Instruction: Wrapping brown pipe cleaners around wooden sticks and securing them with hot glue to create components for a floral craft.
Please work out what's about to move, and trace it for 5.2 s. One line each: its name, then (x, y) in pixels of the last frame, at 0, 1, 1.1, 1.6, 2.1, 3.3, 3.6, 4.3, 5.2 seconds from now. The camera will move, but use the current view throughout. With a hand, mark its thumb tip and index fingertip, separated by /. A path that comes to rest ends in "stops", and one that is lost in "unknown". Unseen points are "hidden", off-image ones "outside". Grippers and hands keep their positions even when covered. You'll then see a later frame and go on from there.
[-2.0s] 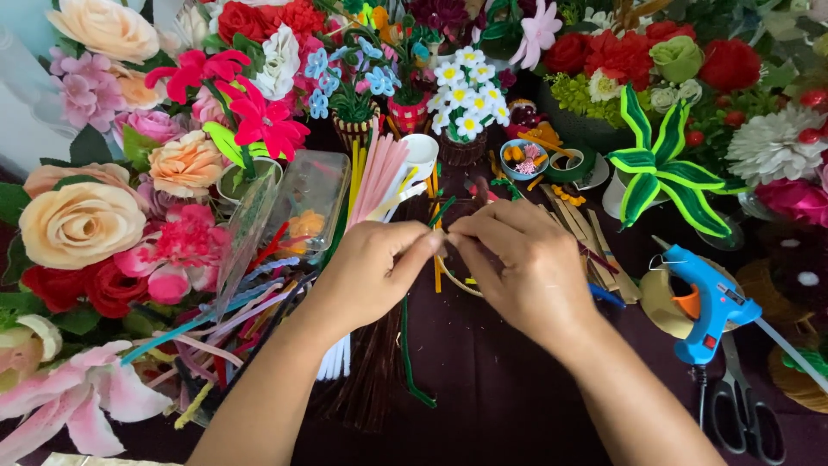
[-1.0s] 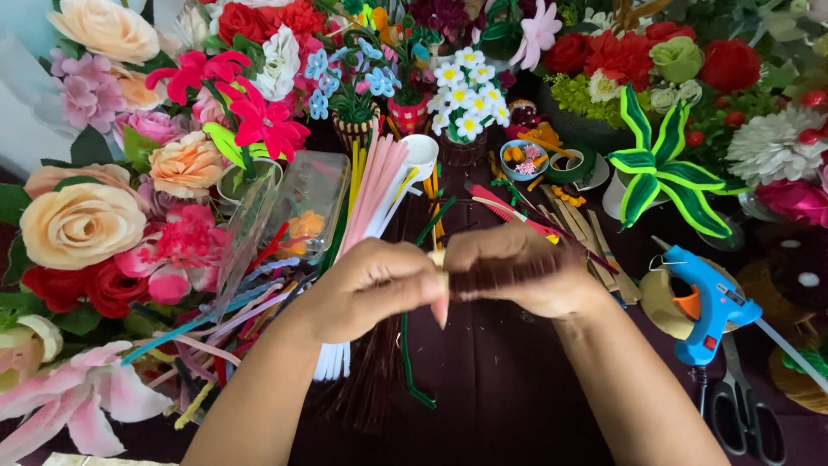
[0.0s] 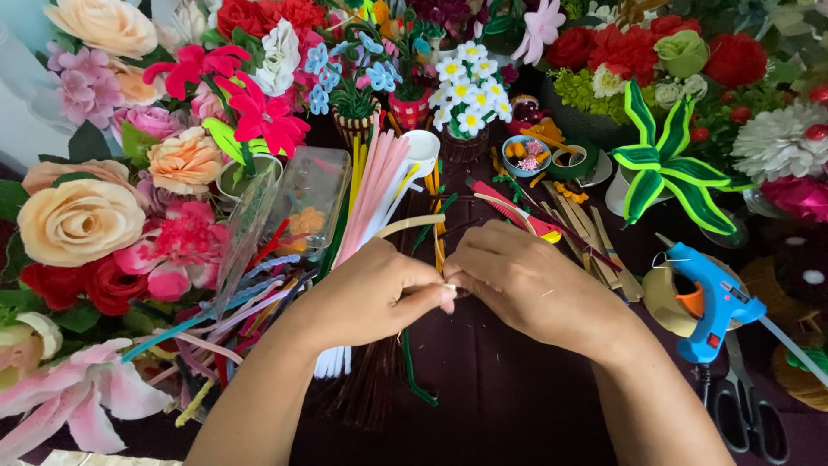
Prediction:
curved wooden strip wrapped in brown pipe cleaner: (411, 224) (420, 183) (423, 193) (462, 235) (488, 206) (496, 195) (500, 197) (490, 195) (488, 188)
blue hot glue gun: (715, 296) (715, 296) (715, 296) (715, 296) (715, 296) (726, 292) (722, 298) (564, 305) (538, 300)
left hand: (445, 293)/(427, 325) (449, 257)/(448, 284) (454, 258)/(450, 291) (451, 245)/(462, 265) (452, 240)/(472, 247) (457, 239)/(474, 245) (461, 241)/(478, 247) (461, 243)/(483, 240) (463, 249)/(481, 242)
right hand: (453, 281)/(450, 278) (462, 254)/(452, 242) (462, 258)/(454, 246) (460, 244)/(444, 229) (644, 284)/(654, 264) (711, 321)/(741, 322) (707, 335)/(705, 320) (547, 345)/(572, 300) (531, 341)/(558, 305)

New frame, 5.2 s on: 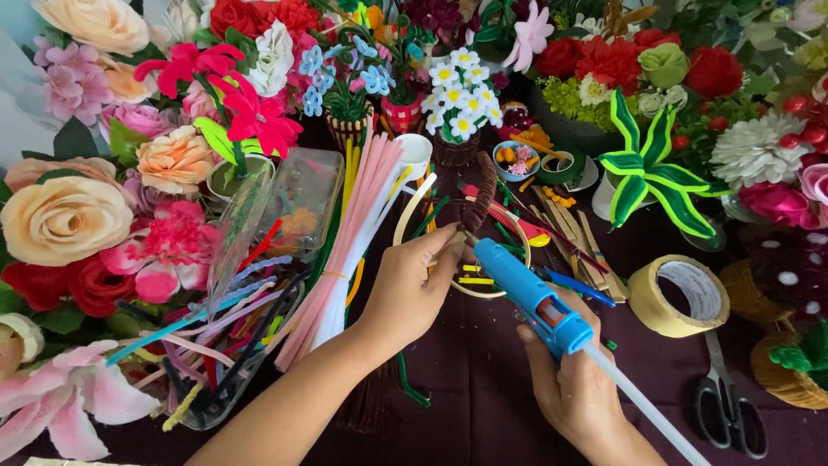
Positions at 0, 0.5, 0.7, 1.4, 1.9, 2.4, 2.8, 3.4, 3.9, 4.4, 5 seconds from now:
curved wooden strip wrapped in brown pipe cleaner: (484, 188) (485, 188) (484, 188) (484, 188) (486, 188) (486, 188) (488, 189) (492, 191) (488, 197) (460, 237) (463, 236)
blue hot glue gun: (533, 296) (532, 297) (532, 297) (532, 297) (532, 297) (628, 305) (768, 293) (689, 289) stops
left hand: (460, 246)/(477, 240) (462, 249)/(479, 233) (461, 247)/(476, 240) (460, 249)/(477, 232) (459, 251)/(475, 224) (458, 241)/(473, 236) (459, 242)/(472, 231) (459, 245)/(473, 236) (456, 240)/(471, 244) (447, 250)/(465, 257) (450, 244)/(461, 253)
right hand: (525, 338)/(551, 302) (526, 336)/(553, 300) (525, 335)/(555, 306) (526, 336)/(555, 306) (523, 336)/(553, 305) (598, 345)/(605, 306) (753, 313)/(719, 349) (689, 305)/(711, 317) (541, 247)/(538, 224) (465, 245)/(446, 226) (466, 245)/(455, 228)

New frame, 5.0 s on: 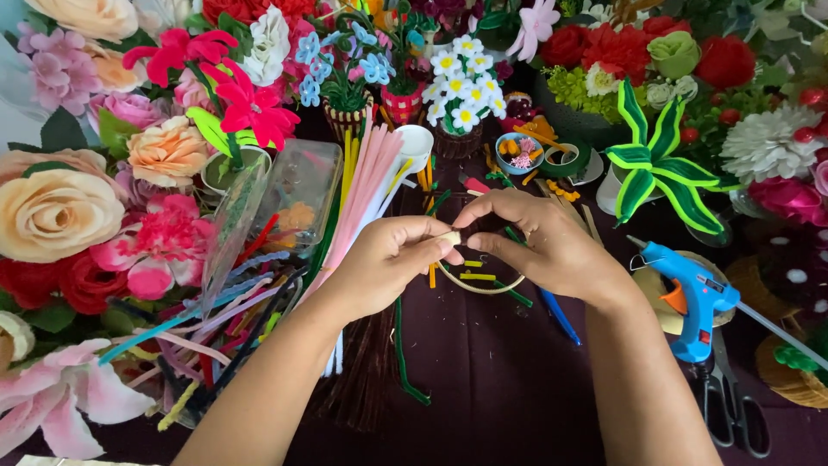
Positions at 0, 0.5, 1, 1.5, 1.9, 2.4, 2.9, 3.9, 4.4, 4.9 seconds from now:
curved wooden strip wrapped in brown pipe cleaner: (466, 234) (466, 237) (478, 225) (477, 232) (474, 233) (468, 237) (478, 234) (488, 237) (490, 234) (471, 147)
left hand: (452, 243)/(463, 252) (450, 246)/(462, 252) (451, 241)/(465, 245) (452, 237)/(465, 248) (448, 233)/(455, 243) (450, 239)/(455, 247) (452, 243)/(459, 253) (457, 250)/(467, 260) (458, 252)/(473, 257) (439, 214)/(448, 211)
right hand: (469, 244)/(457, 225) (465, 244)/(453, 238) (470, 236)/(469, 199) (472, 249)/(465, 203) (468, 248)/(467, 201) (465, 252)/(455, 221) (470, 253)/(466, 216) (509, 236)/(496, 224) (509, 232)/(497, 220) (439, 299)/(437, 296)

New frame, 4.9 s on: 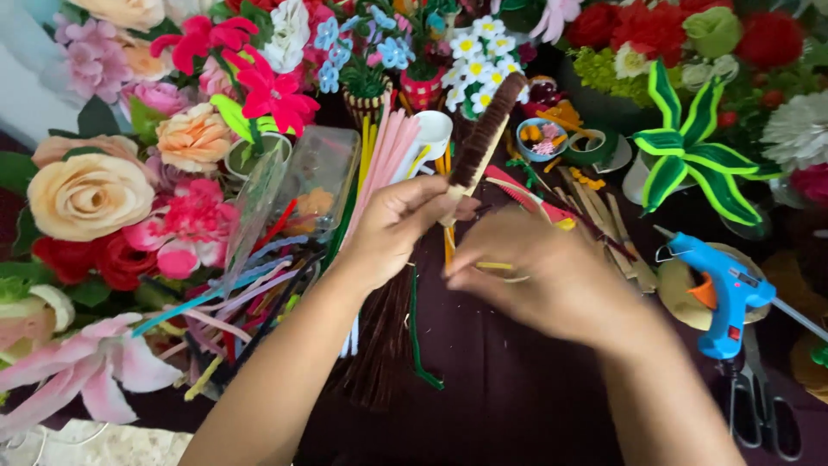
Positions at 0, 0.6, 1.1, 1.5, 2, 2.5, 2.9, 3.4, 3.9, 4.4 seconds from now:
curved wooden strip wrapped in brown pipe cleaner: (488, 129) (499, 167) (498, 169) (496, 166) (496, 146) (453, 128) (423, 103) (399, 93) (487, 150) (498, 162)
single brown pipe cleaner: hidden hidden hidden (347, 428) (788, 146) (544, 198) (547, 233) (552, 278) (556, 324) (556, 324)
left hand: (454, 198)/(464, 195) (470, 221)/(486, 210) (470, 224)/(485, 210) (468, 218)/(482, 205) (473, 214)/(488, 204) (445, 205)/(458, 190) (415, 203)/(432, 180) (403, 190)/(416, 171) (468, 228)/(481, 215) (496, 247)/(503, 229)
right hand: (451, 281)/(449, 279) (392, 342)/(396, 342) (390, 346)/(393, 349) (360, 401)/(361, 404) (785, 189)/(766, 144) (504, 176)/(498, 169) (478, 210)/(468, 217) (451, 258)/(446, 242) (738, 316)/(731, 337) (722, 314)/(715, 318)

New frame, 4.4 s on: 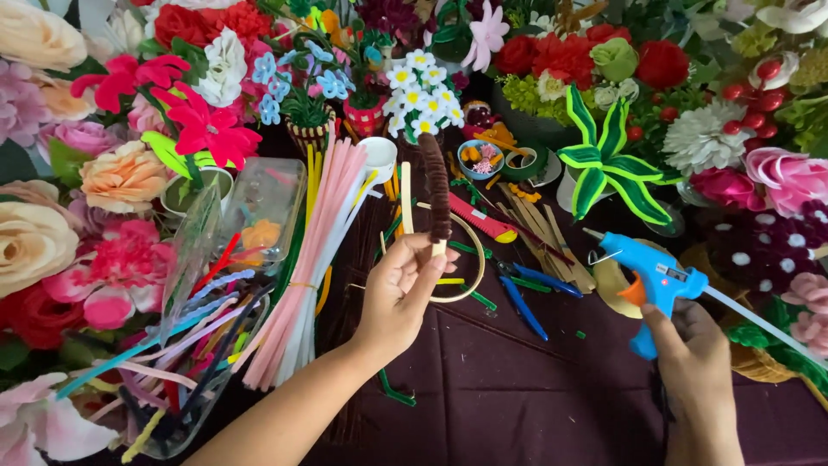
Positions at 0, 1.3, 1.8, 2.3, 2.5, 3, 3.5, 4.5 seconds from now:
curved wooden strip wrapped in brown pipe cleaner: (437, 184) (448, 193) (449, 192) (449, 191) (450, 191) (453, 190) (440, 184) (361, 137)
blue hot glue gun: (659, 278) (533, 311) (534, 311) (535, 310) (533, 314) (546, 314) (687, 300) (652, 271)
left hand: (443, 263)/(448, 246) (456, 273)/(461, 256) (455, 274)/(462, 257) (455, 273)/(462, 256) (457, 273)/(462, 259) (456, 273)/(465, 256) (445, 268)/(444, 251) (383, 227)/(384, 208)
right hand: (649, 305)/(645, 310) (521, 355)/(546, 315) (524, 354)/(553, 306) (525, 352)/(551, 306) (523, 355)/(550, 310) (530, 351)/(540, 323) (673, 331)/(652, 316) (641, 279)/(673, 333)

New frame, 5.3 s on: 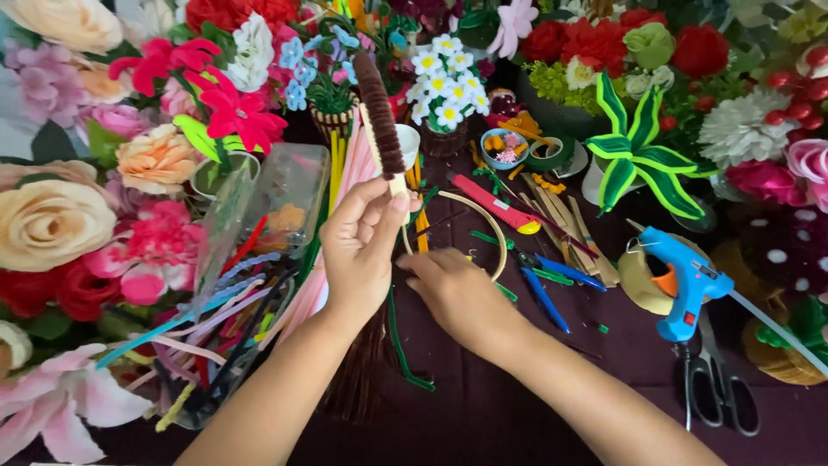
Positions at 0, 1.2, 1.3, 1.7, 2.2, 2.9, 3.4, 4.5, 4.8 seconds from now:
curved wooden strip wrapped in brown pipe cleaner: (379, 114) (448, 157) (461, 161) (490, 172) (487, 175) (476, 171) (431, 155) (442, 160) (441, 160)
single brown pipe cleaner: (572, 348) (503, 197) (501, 175) (510, 171) (507, 173) (501, 171) (492, 213) (492, 219) (490, 223)
left hand: (402, 202)/(403, 180) (431, 217)/(435, 191) (440, 225)/(441, 208) (447, 231)/(450, 218) (445, 230)/(457, 218) (446, 227)/(458, 210) (429, 217)/(431, 201) (435, 226)/(440, 211) (428, 217)/(434, 220)
right hand: (414, 281)/(402, 264) (473, 181)/(466, 188) (487, 181)/(472, 201) (483, 182)/(482, 200) (480, 186)/(479, 201) (481, 173)/(478, 212) (453, 206)/(452, 205) (448, 211)/(455, 214) (446, 213)/(450, 219)

